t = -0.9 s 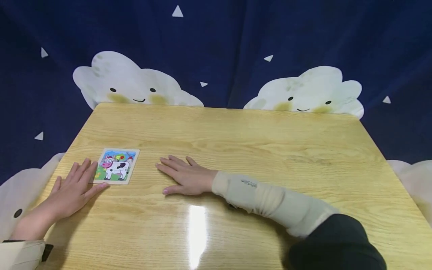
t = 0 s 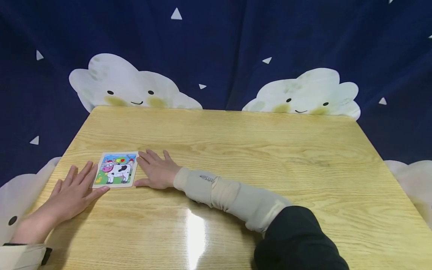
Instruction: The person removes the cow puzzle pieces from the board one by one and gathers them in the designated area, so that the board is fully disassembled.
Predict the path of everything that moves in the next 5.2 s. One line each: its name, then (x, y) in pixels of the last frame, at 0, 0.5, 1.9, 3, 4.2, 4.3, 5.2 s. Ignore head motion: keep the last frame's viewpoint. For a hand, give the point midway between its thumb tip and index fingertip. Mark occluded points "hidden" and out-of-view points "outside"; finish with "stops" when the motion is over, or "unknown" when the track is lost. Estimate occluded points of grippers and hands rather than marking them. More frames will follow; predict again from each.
square cow puzzle board: (115, 170) (128, 171) (170, 182) (206, 179) (229, 179) stops
left hand: (105, 174) (117, 177) (160, 190) (191, 187) (213, 188) (213, 188) (238, 200)
right hand: (137, 170) (149, 171) (194, 183) (228, 180) unknown

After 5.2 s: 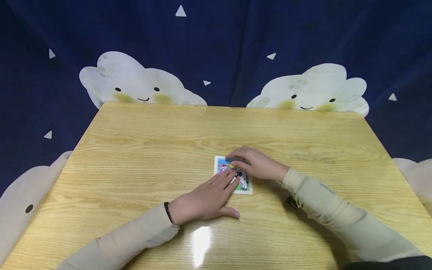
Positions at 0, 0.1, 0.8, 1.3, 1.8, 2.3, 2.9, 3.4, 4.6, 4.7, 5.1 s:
blue corner puzzle piece with red hat: (223, 163) (223, 163) (222, 162) (224, 161) (228, 158) (264, 158) (268, 160) hidden hidden hidden hidden
right hand: (231, 160) (229, 160) (221, 157) (223, 157) (228, 156) (264, 155) (269, 155) (256, 157) (232, 158) (232, 159) (234, 161)

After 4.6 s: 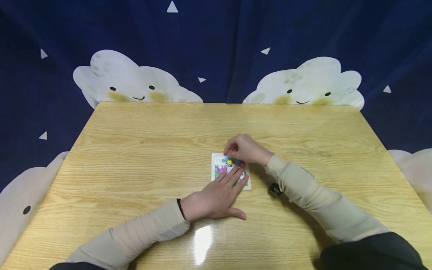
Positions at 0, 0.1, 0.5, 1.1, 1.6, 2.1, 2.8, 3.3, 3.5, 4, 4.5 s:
blue puzzle piece with balloons: (231, 161) (231, 161) (231, 161) (248, 158) (280, 155) (286, 153) (288, 154) stops
right hand: (228, 155) (229, 155) (230, 158) (247, 155) (281, 153) (287, 152) (281, 154) (248, 156) (244, 156) (243, 155) (241, 158)

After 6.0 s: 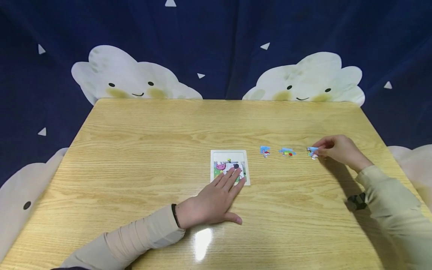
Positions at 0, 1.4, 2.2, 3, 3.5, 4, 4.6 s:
puzzle piece with pink cow snout: (220, 167) (220, 167) (220, 166) (228, 160) (262, 161) (268, 166) hidden
right hand: (314, 150) (246, 163) (221, 160) (229, 159) (264, 160) (269, 164) (245, 158)

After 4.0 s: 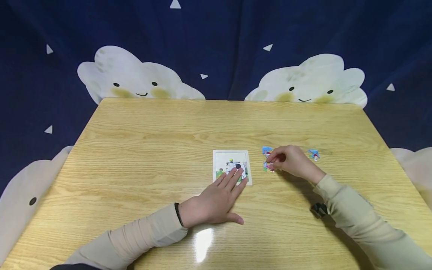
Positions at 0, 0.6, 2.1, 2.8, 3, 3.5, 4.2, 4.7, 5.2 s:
white cow body puzzle piece: (231, 166) (231, 166) (233, 165) (265, 160) (282, 164) (293, 169) stops
right hand: (270, 164) (246, 158) (232, 160) (266, 153) (283, 156) (292, 162) (272, 161) (248, 162) (248, 162)

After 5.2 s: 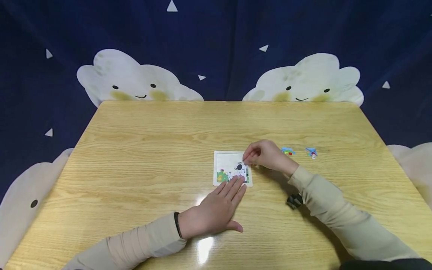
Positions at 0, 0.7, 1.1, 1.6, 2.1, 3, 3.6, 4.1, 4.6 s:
puzzle piece with black cow spot: (241, 167) (244, 165) (267, 163) (304, 164) (315, 167) stops
right hand: (246, 161) (248, 163) (270, 161) (307, 162) (318, 166) (299, 168) (242, 168) (222, 168) (223, 172)

